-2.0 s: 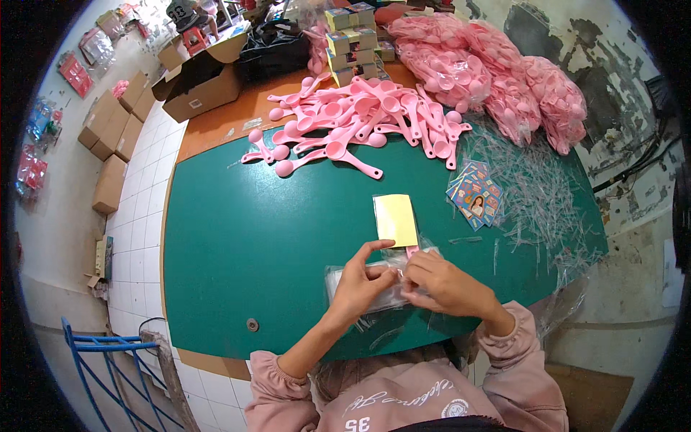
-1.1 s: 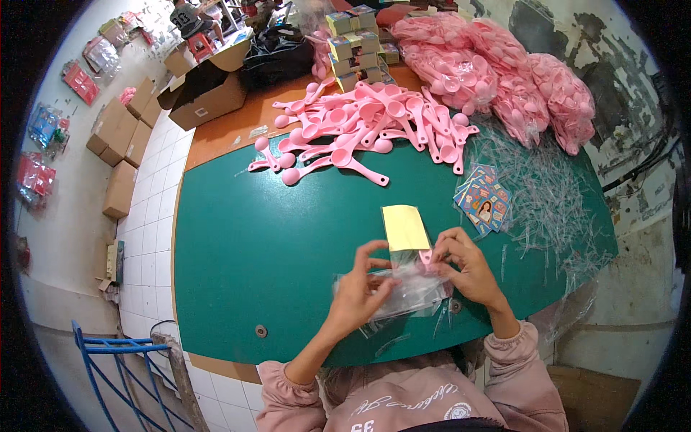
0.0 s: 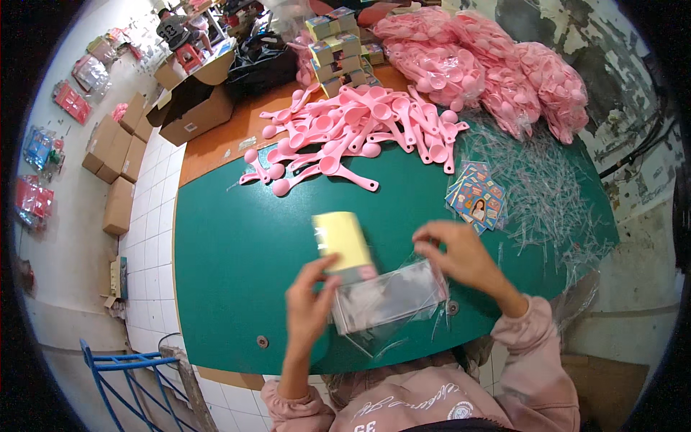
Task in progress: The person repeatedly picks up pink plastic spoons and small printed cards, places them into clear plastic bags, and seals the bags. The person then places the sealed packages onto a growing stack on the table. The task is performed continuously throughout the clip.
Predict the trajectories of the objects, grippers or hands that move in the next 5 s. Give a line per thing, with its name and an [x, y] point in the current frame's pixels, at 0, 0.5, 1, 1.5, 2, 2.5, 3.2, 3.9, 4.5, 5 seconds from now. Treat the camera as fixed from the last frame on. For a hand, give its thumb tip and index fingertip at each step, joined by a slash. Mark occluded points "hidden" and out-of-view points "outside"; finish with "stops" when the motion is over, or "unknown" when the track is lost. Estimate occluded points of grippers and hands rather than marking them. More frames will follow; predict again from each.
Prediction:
clear packet with yellow-backed card and pink spoon: [344, 247] [187, 227] stops
pink plastic spoon: hidden [432, 153] [422, 207] [415, 221] [405, 236] [391, 258] [354, 283] [367, 286] [355, 285] [348, 294]
clear plastic bag: hidden [387, 291] [386, 272] [381, 271] [384, 276] [384, 264] [364, 257] [375, 266] stops
printed card with yellow back: hidden hidden hidden hidden hidden [479, 206] [486, 200] [417, 233] [399, 251] [398, 253]
left hand: [332, 281]/[328, 260] [402, 271]/[392, 252] [388, 247]/[385, 241] [388, 246]/[389, 229] [390, 244]/[394, 229] [384, 246]/[406, 252] [353, 230]/[382, 232] [378, 235]/[395, 250] [383, 244]/[393, 224] [383, 269]/[389, 223]
right hand: [421, 242]/[421, 231] [426, 149]/[429, 140] [433, 183]/[422, 186] [424, 198]/[423, 195] [410, 213]/[411, 206] [404, 227]/[408, 216] [502, 203]/[507, 195] [447, 217]/[432, 203] [417, 233]/[412, 219] [414, 236]/[415, 226]

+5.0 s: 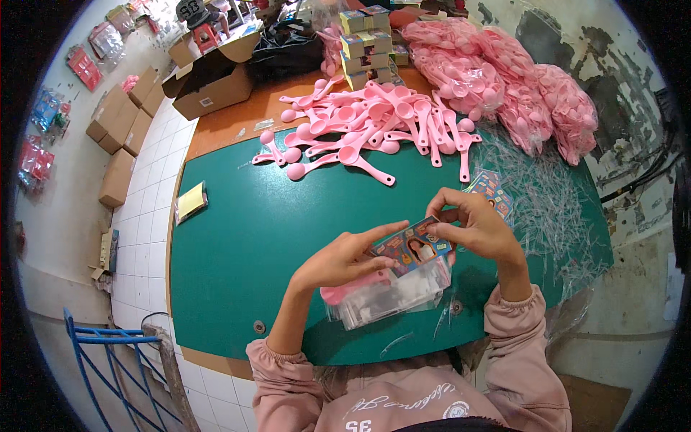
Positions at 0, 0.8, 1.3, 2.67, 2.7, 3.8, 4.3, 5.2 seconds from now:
pink plastic spoon: [354, 285] [386, 263] hidden [403, 245] [401, 244] [412, 248] [409, 251] hidden
clear plastic bag: [387, 262] [394, 252] [391, 209] [395, 229] [392, 228] [399, 208] [397, 209] [223, 194]
printed card with yellow back: [410, 247] [397, 244] [395, 194] [396, 218] [393, 218] [398, 205] [396, 206] [221, 193]
left hand: [391, 262]/[401, 218] [366, 270]/[367, 214] [362, 237]/[354, 218] [377, 251]/[394, 247] [375, 250]/[393, 248] [389, 260]/[379, 256] [383, 251]/[380, 244] [398, 277]/[397, 255]
right hand: [428, 232]/[428, 223] [422, 242]/[426, 236] [402, 252]/[399, 230] [503, 202]/[503, 190] [500, 200]/[501, 185] [419, 246]/[421, 248] [417, 247]/[421, 237] [421, 183]/[417, 174]

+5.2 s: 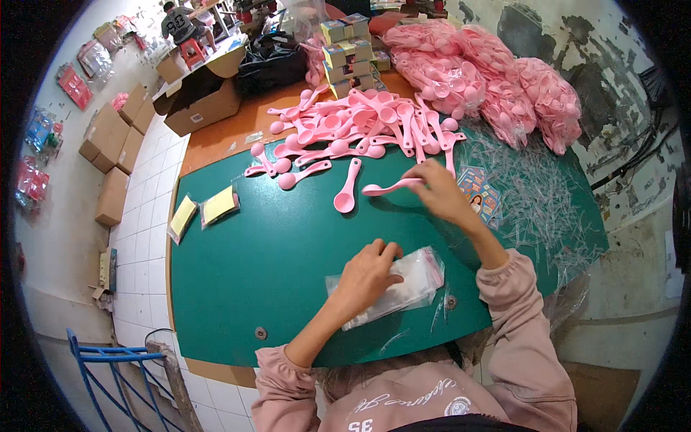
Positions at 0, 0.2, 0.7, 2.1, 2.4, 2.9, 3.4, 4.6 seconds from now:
pink plastic spoon: [392, 188] [423, 184] [418, 206] [365, 268] [368, 269] [366, 265] [372, 276] hidden
clear plastic bag: [389, 285] [393, 283] [369, 261] [375, 246] [380, 250] [380, 247] [380, 261] [374, 228]
printed card with yellow back: hidden hidden hidden [484, 182] [425, 215] [421, 207] [399, 245] [371, 216]
left hand: [397, 275]/[395, 254] [393, 266]/[391, 253] [383, 239]/[369, 221] [372, 219]/[387, 223] [384, 226]/[396, 232] [383, 224]/[394, 230] [395, 243]/[387, 207] [370, 239]/[361, 216]
right hand: [414, 184]/[410, 176] [442, 173]/[439, 168] [435, 184]/[442, 178] [492, 190]/[493, 178] [445, 200]/[433, 185] [439, 195]/[428, 177] [403, 250]/[403, 235] [414, 254]/[402, 236]

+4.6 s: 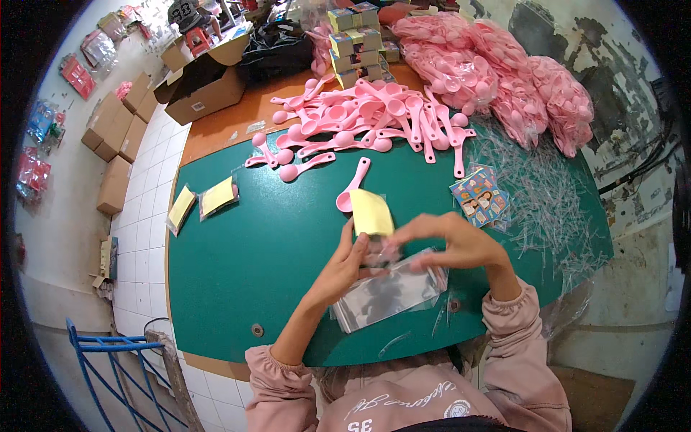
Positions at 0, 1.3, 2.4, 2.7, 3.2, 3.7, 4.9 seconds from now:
pink plastic spoon: hidden [400, 226] [395, 226] [405, 226] [406, 235] [401, 241] hidden
clear plastic bag: [374, 226] [391, 215] [387, 213] [391, 214] [388, 218] [385, 220] [181, 249]
printed card with yellow back: [371, 213] [389, 200] [386, 199] [390, 202] [387, 211] [384, 213] [177, 247]
left hand: [370, 237]/[360, 211] [367, 251]/[370, 232] [374, 249]/[388, 242] [371, 249]/[387, 240] [383, 253]/[379, 250] [379, 246]/[369, 242] [395, 267]/[388, 251]
right hand: [416, 254]/[404, 235] [390, 267]/[391, 257] [414, 265]/[403, 235] [415, 242]/[415, 230] [412, 243]/[414, 241] [413, 236]/[415, 228] [460, 154]/[470, 139]

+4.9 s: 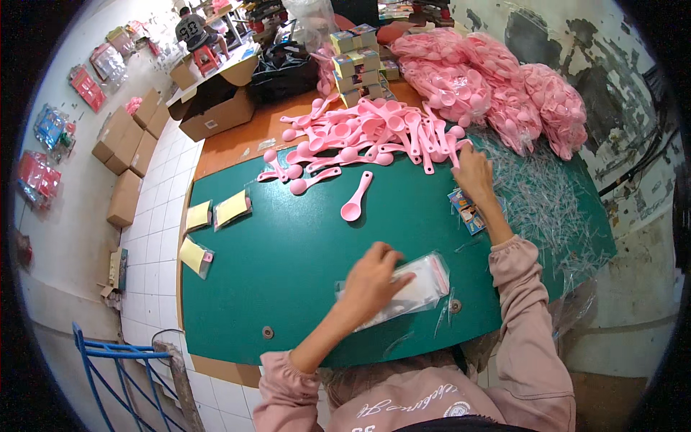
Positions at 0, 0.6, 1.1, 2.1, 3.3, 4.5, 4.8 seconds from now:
pink plastic spoon: [453, 154] [432, 228] [417, 219] [387, 265] [379, 269] [386, 243] [381, 239]
clear plastic bag: [397, 289] [388, 273] [385, 260] [390, 249] [393, 253] [394, 235] [392, 229]
printed card with yellow back: hidden hidden hidden [478, 205] [422, 230] [390, 230] [378, 224]
left hand: [396, 272]/[390, 257] [392, 252]/[387, 243] [392, 248]/[387, 229] [375, 229]/[391, 237] [386, 234]/[393, 239] [365, 241]/[359, 219] [362, 235]/[361, 219]
right hand: [456, 165]/[465, 150] [443, 204]/[441, 200] [438, 199]/[447, 192] [491, 207]/[497, 192] [446, 220]/[419, 208] [412, 237]/[415, 232] [417, 237]/[406, 222]

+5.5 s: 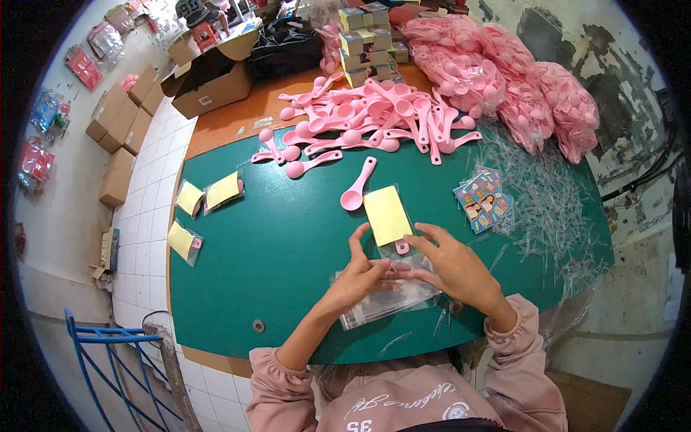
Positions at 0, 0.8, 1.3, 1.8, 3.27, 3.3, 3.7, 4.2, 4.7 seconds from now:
pink plastic spoon: [401, 245] [401, 258] [392, 251] [405, 225] [304, 258] [279, 263] [207, 253] stops
clear plastic bag: [389, 225] [390, 235] [386, 227] [394, 206] [292, 227] [268, 235] [203, 231] stops
printed card with yellow back: [387, 215] [389, 228] [386, 219] [390, 198] [288, 219] [263, 228] [203, 226] stops
pink plastic spoon: [358, 185] [358, 185] [358, 185] [358, 185] [358, 185] [358, 185] [366, 185] [462, 231] [440, 213]
clear plastic bag: hidden hidden hidden hidden hidden hidden [403, 282] [397, 288] [385, 269]
left hand: [386, 256]/[371, 228] [384, 275]/[371, 238] [377, 261]/[392, 259] [370, 253]/[370, 232] [295, 266]/[290, 238] [269, 269]/[263, 244] [379, 259]/[375, 245] [403, 263]/[400, 255] [396, 243]/[387, 231]
right hand: [416, 270]/[412, 241] [397, 301]/[400, 289] [542, 198]/[542, 181] [416, 245]/[416, 235] [433, 213]/[429, 205] [431, 208]/[426, 199] [388, 180]/[376, 174] [465, 196]/[458, 193] [461, 189]/[458, 187]

